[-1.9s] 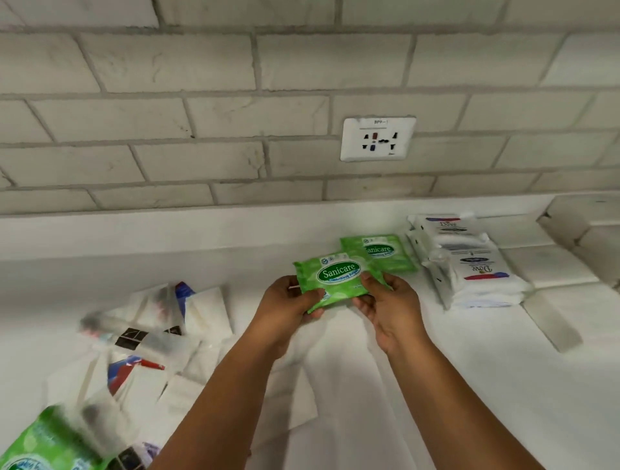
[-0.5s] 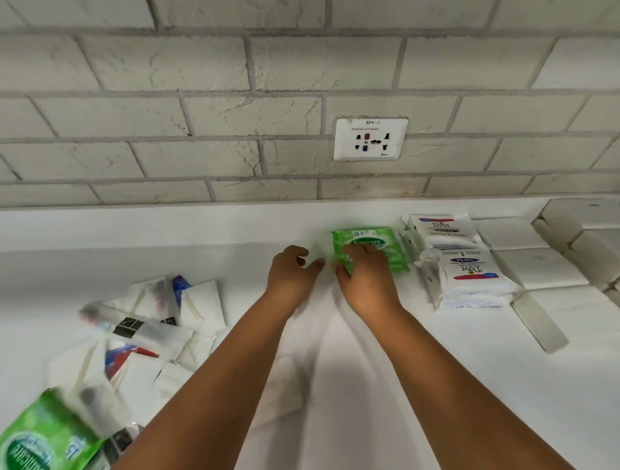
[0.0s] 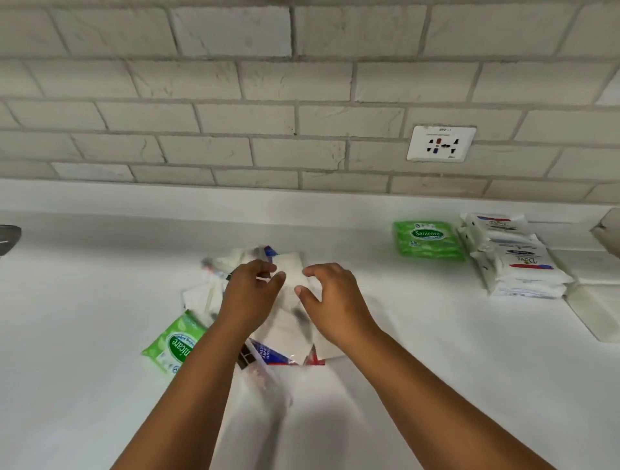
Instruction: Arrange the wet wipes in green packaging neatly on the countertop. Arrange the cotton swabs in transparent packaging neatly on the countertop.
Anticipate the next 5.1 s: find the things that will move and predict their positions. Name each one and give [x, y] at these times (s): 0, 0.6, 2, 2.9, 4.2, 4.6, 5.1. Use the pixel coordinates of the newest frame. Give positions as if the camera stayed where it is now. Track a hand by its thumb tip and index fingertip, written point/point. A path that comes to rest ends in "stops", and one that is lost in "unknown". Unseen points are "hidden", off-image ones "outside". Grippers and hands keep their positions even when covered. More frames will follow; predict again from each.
green Sanicare wet wipes pack: [178, 344] [196, 353] [280, 311] [426, 223] [424, 232] stops
left hand: [282, 271]/[277, 269] [185, 336]/[165, 319] [266, 290]/[267, 276] [413, 234]/[400, 228] [396, 237]/[379, 238] [359, 278]/[345, 275] [284, 321]/[275, 307]
right hand: [296, 282]/[302, 264] [188, 371]/[214, 342] [286, 309]/[296, 294] [444, 230]/[461, 217] [422, 252]/[426, 246] [385, 306]/[388, 288] [349, 338]/[334, 302]

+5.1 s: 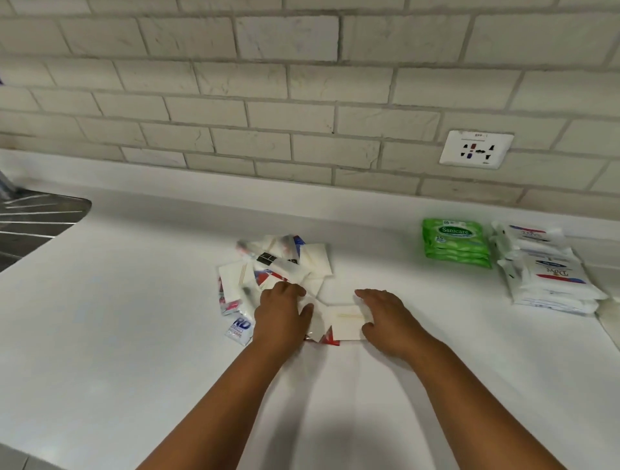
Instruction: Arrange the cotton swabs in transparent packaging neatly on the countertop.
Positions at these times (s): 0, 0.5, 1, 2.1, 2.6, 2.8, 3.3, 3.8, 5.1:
clear packet of cotton swabs: [347, 322] [359, 329] [380, 276] [399, 245] stops
clear packet of cotton swabs: [315, 260] [315, 260] [315, 260] [315, 260] [315, 260] [315, 257] [315, 251] [368, 245] [390, 221]
left hand: [310, 299]/[303, 287] [346, 314]/[348, 309] [370, 283]/[360, 279] [391, 256]/[388, 248] [374, 243]/[371, 230] [329, 234]/[329, 227] [306, 251]/[304, 242] [357, 248]/[348, 240] [371, 212]/[380, 202]
right hand: [368, 323]/[357, 289] [372, 318]/[353, 299] [377, 294]/[382, 281] [403, 272]/[402, 256] [391, 253]/[390, 250] [343, 253]/[349, 248] [313, 259]/[330, 256] [376, 249]/[384, 250] [409, 228]/[411, 213]

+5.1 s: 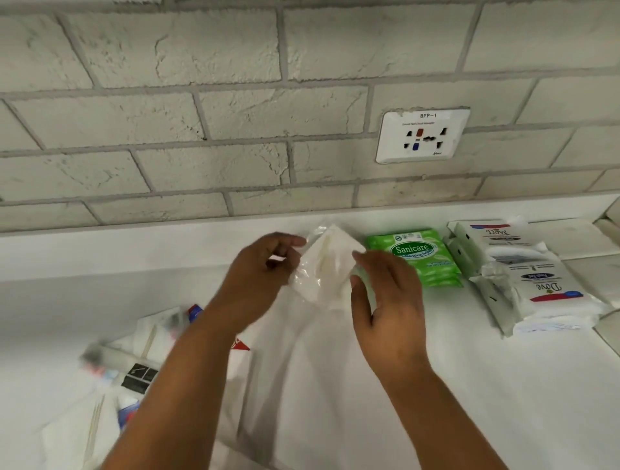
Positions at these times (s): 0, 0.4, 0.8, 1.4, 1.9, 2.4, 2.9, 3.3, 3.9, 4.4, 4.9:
clear packet of cotton swabs: [326, 266] [312, 316] [339, 288] [340, 281] [341, 282] [341, 282] [341, 282] [341, 282] hidden hidden hidden
clear packet of cotton swabs: outside outside outside outside outside outside outside [269, 406] [334, 286] [342, 279] [339, 281]
left hand: [296, 258]/[306, 241] [318, 275]/[325, 242] [327, 299]/[317, 289] [323, 287]/[318, 277] [315, 283]/[307, 278] [230, 431]/[229, 407] outside/[252, 423] [248, 408]/[241, 400] [314, 303]/[309, 293] [322, 283]/[316, 276] [300, 301]/[295, 297]
right hand: [358, 278]/[356, 253] [335, 306]/[334, 304] [356, 293]/[363, 294] [365, 301]/[364, 293] [356, 305]/[358, 296] [258, 462]/[270, 424] outside [298, 418]/[327, 370] [349, 304]/[366, 298] [355, 291]/[366, 283] [348, 315]/[357, 304]

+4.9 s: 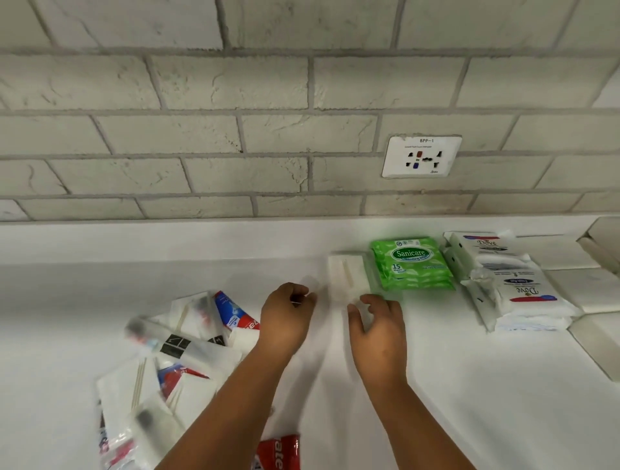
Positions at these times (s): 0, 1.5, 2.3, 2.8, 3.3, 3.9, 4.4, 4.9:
clear packet of cotton swabs: [130, 392] [124, 393] [244, 325] [337, 291] [346, 273] stops
left hand: [312, 291]/[308, 288] [98, 379]/[89, 373] [225, 340]/[202, 313] [313, 300]/[323, 307] [335, 277]/[328, 276] [321, 283]/[320, 289] [236, 352]/[232, 344] [145, 443]/[122, 429]
right hand: [352, 305]/[361, 296] [137, 403]/[159, 373] [261, 329]/[269, 329] [343, 304]/[348, 306] [363, 277]/[365, 279] [356, 295]/[361, 296] [266, 377]/[276, 347] outside/[196, 440]

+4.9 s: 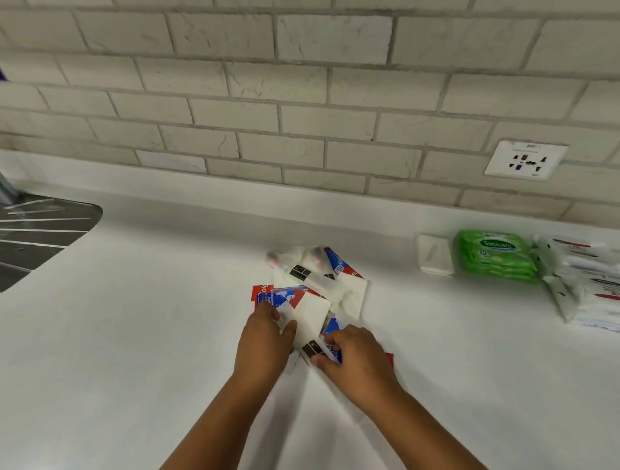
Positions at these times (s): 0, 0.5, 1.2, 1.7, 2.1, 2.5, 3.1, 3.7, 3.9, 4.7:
clear packet of cotton swabs: [309, 316] [309, 316] [309, 316] [309, 316] [309, 316] [309, 316] [312, 317] [318, 306] [340, 299] [434, 251]
toothbrush in frosted sleeve with black label: [316, 353] [304, 350] [233, 338] [224, 340] [220, 313] stops
toothbrush in frosted sleeve with black label: [303, 274] [303, 274] [298, 271] [292, 271] [250, 311] [246, 331] [248, 310] stops
left hand: [295, 318]/[278, 309] [293, 323]/[273, 324] [226, 314]/[221, 313] [216, 305]/[203, 293] [240, 301]/[225, 291] [234, 322]/[233, 310] [298, 307]/[289, 303] [316, 293]/[320, 287] [349, 279]/[352, 269] [426, 253]/[419, 247]
right hand: [309, 349]/[323, 329] [305, 343]/[311, 347] [303, 265]/[310, 260] [292, 277]/[299, 276] [241, 317]/[250, 316] [236, 334]/[251, 333] [310, 322]/[334, 308] [335, 291]/[336, 261] [362, 294]/[359, 289] [453, 254]/[462, 254]

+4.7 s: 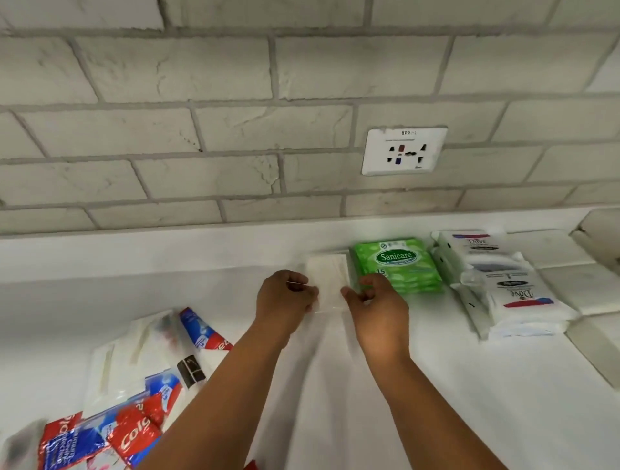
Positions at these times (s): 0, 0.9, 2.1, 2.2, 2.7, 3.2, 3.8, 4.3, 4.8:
clear packet of cotton swabs: [109, 373] [109, 373] [112, 376] [113, 376] [41, 378] [138, 334] [304, 288] [327, 279] [328, 283]
left hand: [315, 290]/[307, 283] [211, 302]/[215, 304] [117, 371]/[108, 346] [116, 373]/[107, 345] [10, 376]/[14, 366] [128, 366]/[133, 356] [286, 305]/[284, 308] [313, 287]/[305, 286] [304, 290]/[297, 292]
right hand: [347, 286]/[357, 283] [266, 306]/[273, 299] [108, 374]/[117, 352] [109, 373]/[116, 352] [92, 385]/[101, 366] [129, 369]/[134, 374] [318, 303]/[329, 294] [343, 287]/[345, 289] [340, 296]/[346, 295]

